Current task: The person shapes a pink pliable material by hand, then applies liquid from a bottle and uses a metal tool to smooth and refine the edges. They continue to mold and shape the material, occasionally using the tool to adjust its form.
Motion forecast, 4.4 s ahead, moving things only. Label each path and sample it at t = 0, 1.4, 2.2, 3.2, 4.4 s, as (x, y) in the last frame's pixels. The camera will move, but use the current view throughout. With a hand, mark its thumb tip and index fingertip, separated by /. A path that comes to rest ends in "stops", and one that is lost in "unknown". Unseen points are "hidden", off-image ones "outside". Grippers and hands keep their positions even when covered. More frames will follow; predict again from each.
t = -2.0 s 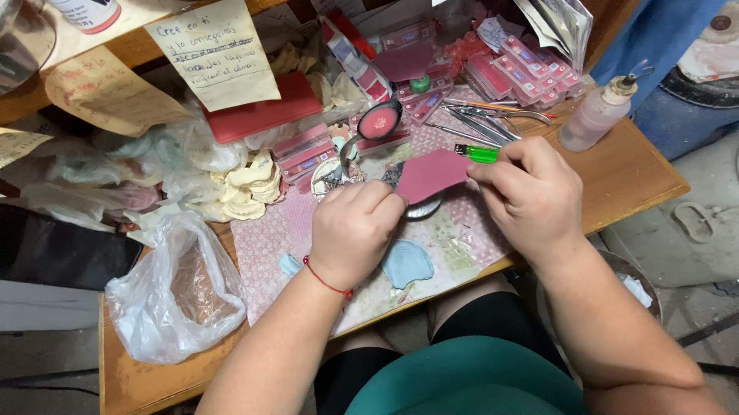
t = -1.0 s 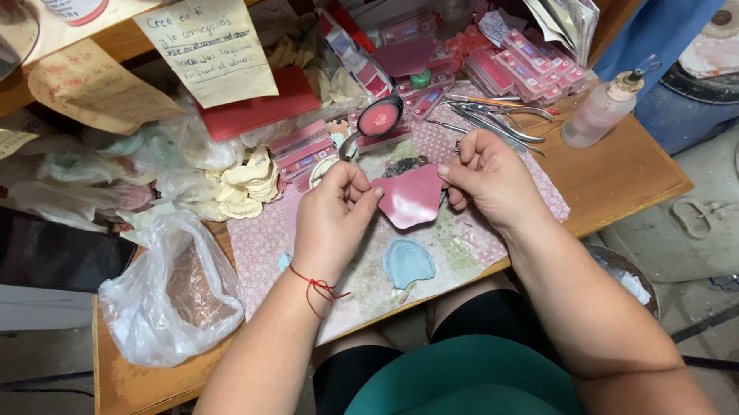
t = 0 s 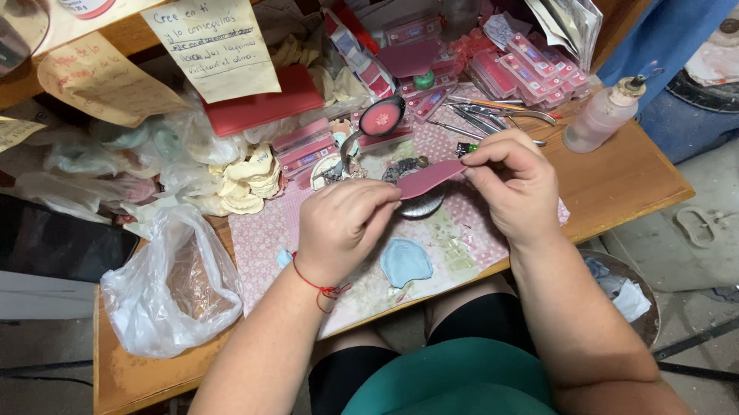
pink wax sheet: (430, 178) (406, 193) (402, 178) (420, 169) (406, 195)
left hand: (393, 201)/(398, 196) (372, 188)/(357, 183) (369, 181)/(374, 153) (382, 179)/(374, 194) (373, 190)/(359, 192)
right hand: (462, 164)/(468, 158) (437, 174)/(461, 160) (432, 180)/(434, 166) (453, 171)/(455, 169) (432, 177)/(457, 159)

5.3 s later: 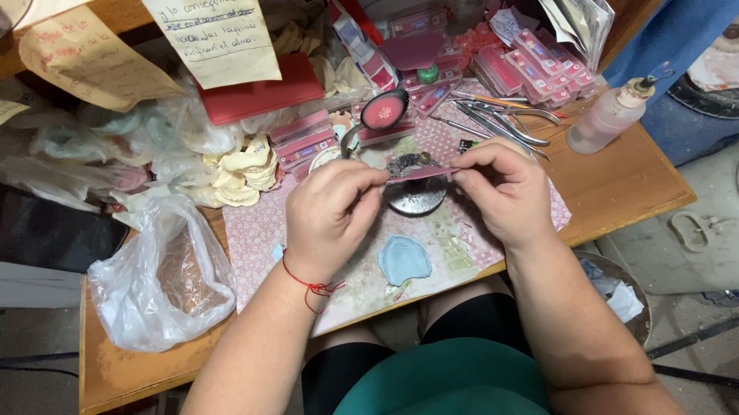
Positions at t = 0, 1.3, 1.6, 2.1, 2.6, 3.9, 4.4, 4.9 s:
pink wax sheet: (418, 174) (406, 190) (405, 195) (395, 197) (421, 175) (403, 256) stops
left hand: (376, 184)/(386, 177) (366, 182)/(364, 174) (369, 184)/(357, 184) (364, 177)/(353, 165) (376, 185)/(386, 178) (376, 280)/(374, 281) (378, 284)/(375, 284) (388, 290)/(390, 280)
right hand: (451, 171)/(454, 163) (440, 178)/(445, 165) (434, 176)/(460, 161) (429, 196)/(447, 176) (454, 169)/(457, 163) (447, 248)/(438, 254) (449, 254)/(440, 263) (445, 260)/(429, 262)

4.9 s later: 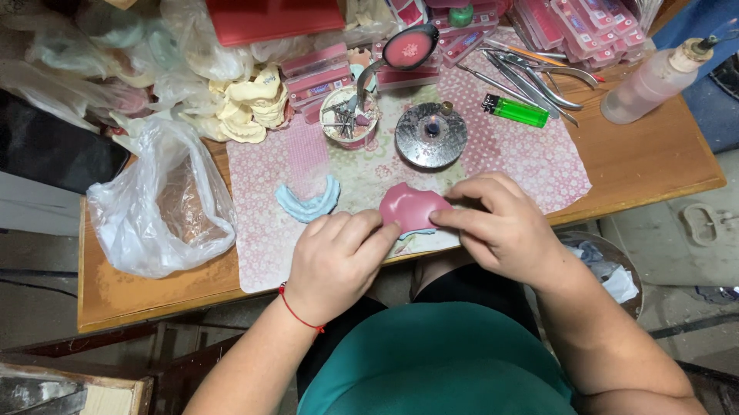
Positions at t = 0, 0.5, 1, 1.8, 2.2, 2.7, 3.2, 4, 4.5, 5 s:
pink wax sheet: (411, 209) (415, 208) (413, 213) (433, 227) (442, 234) (435, 251) (431, 270) (436, 274) (442, 288) (443, 288)
light blue full-palate dental cast: (415, 233) hidden hidden (415, 236) (429, 229) hidden hidden hidden hidden hidden
left hand: (391, 238)/(394, 230) (405, 243)/(406, 228) (415, 238)/(378, 172) (414, 245)/(409, 178) (419, 250)/(404, 192) (418, 256)/(397, 194) (413, 252)/(405, 207) (431, 289)/(433, 252) (436, 292)/(444, 276) (427, 300)/(435, 285)
right hand: (453, 217)/(436, 217) (439, 234)/(420, 223) (437, 240)/(422, 226) (431, 242)/(431, 218) (428, 246)/(430, 222) (454, 228)/(432, 218) (462, 286)/(445, 262) (443, 285)/(452, 244) (454, 294)/(449, 264) (448, 291)/(443, 264)

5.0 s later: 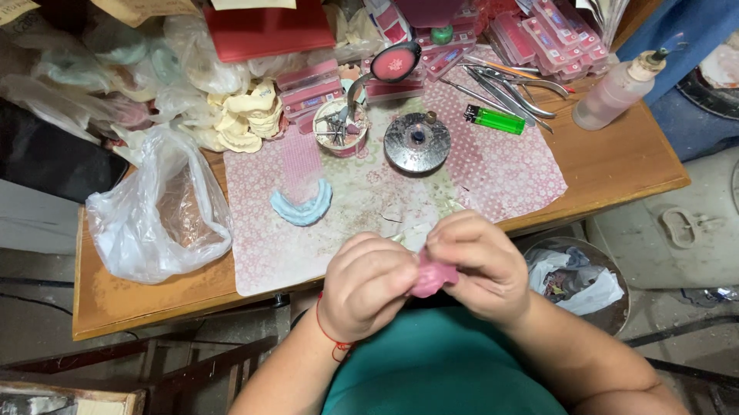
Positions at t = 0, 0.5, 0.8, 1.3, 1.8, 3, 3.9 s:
pink wax sheet: (431, 277) (428, 264) (407, 241) (406, 218) (397, 202) (393, 203) (399, 214)
light blue full-palate dental cast: hidden (407, 244) (383, 229) (384, 206) (384, 192) (373, 190) (383, 200)
translucent squeeze bottle with metal nozzle: (613, 93) (613, 93) (613, 93) (617, 112) (451, 211) (460, 214) (557, 164)
left hand: (416, 288)/(422, 272) (421, 267)/(424, 243) (401, 241)/(399, 236) (395, 220)/(401, 196) (394, 216)/(377, 164) (382, 215)/(356, 163) (389, 224)/(366, 175)
right hand: (436, 280)/(430, 255) (431, 292)/(431, 282) (602, 154)/(610, 153) (579, 125)/(634, 100) (434, 236)/(459, 187) (444, 232)/(471, 195) (531, 173)/(570, 149)

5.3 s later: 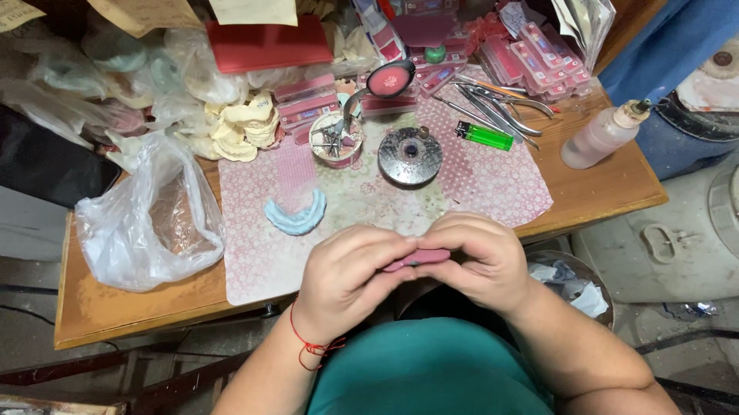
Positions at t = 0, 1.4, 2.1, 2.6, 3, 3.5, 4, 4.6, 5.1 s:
pink wax sheet: (419, 258) (408, 278) (413, 231) (399, 215) (394, 200) (387, 200) (383, 197) (385, 206) (403, 220)
translucent squeeze bottle with metal nozzle: (602, 136) (602, 136) (602, 136) (609, 133) (446, 231) (431, 232) (441, 221) (551, 169) (603, 139)
left hand: (415, 271)/(415, 241) (423, 313)/(423, 317) (423, 253)/(379, 181) (400, 229)/(357, 167) (386, 207)/(348, 163) (388, 211)/(332, 156) (386, 209)/(322, 149) (384, 219)/(333, 162) (406, 231)/(361, 178)
right hand: (418, 267)/(419, 244) (430, 291)/(429, 287) (430, 250)/(452, 222) (571, 141)/(614, 129) (412, 264)/(446, 208) (399, 254)/(430, 210) (412, 240)/(443, 201) (519, 179)/(561, 163) (537, 189)/(572, 176)

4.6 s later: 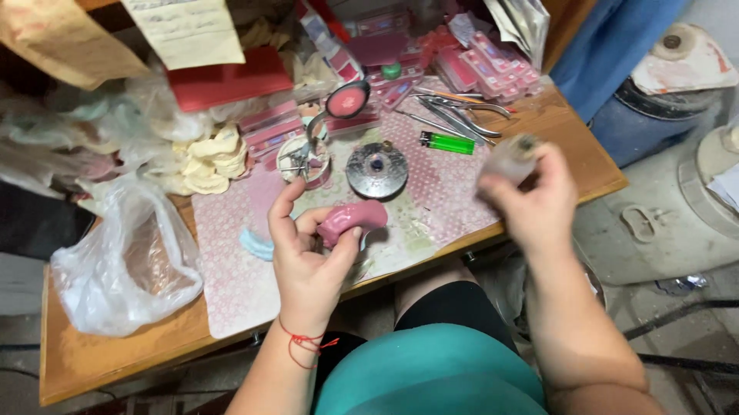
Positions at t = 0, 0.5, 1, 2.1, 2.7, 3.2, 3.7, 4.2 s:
pink wax sheet: (352, 220) (371, 232) (398, 251) (400, 266) (388, 281) (399, 268) (375, 265) (384, 257)
light blue full-palate dental cast: hidden hidden hidden hidden (394, 306) (399, 279) (395, 293) hidden
translucent squeeze bottle with metal nozzle: (510, 165) (551, 132) stops
left hand: (354, 233)/(296, 183) (375, 242)/(325, 196) (398, 263)/(369, 242) (397, 281)/(402, 268) (391, 283)/(360, 230) (409, 316)/(391, 260) (372, 283)/(381, 281) (402, 287)/(363, 218)
right hand: (483, 178)/(520, 158) (496, 186)/(527, 170) (400, 266)/(417, 258) (419, 273)/(412, 276) (402, 310)/(394, 278) (408, 286)/(409, 251) (446, 325)/(405, 207) (410, 270)/(433, 228)

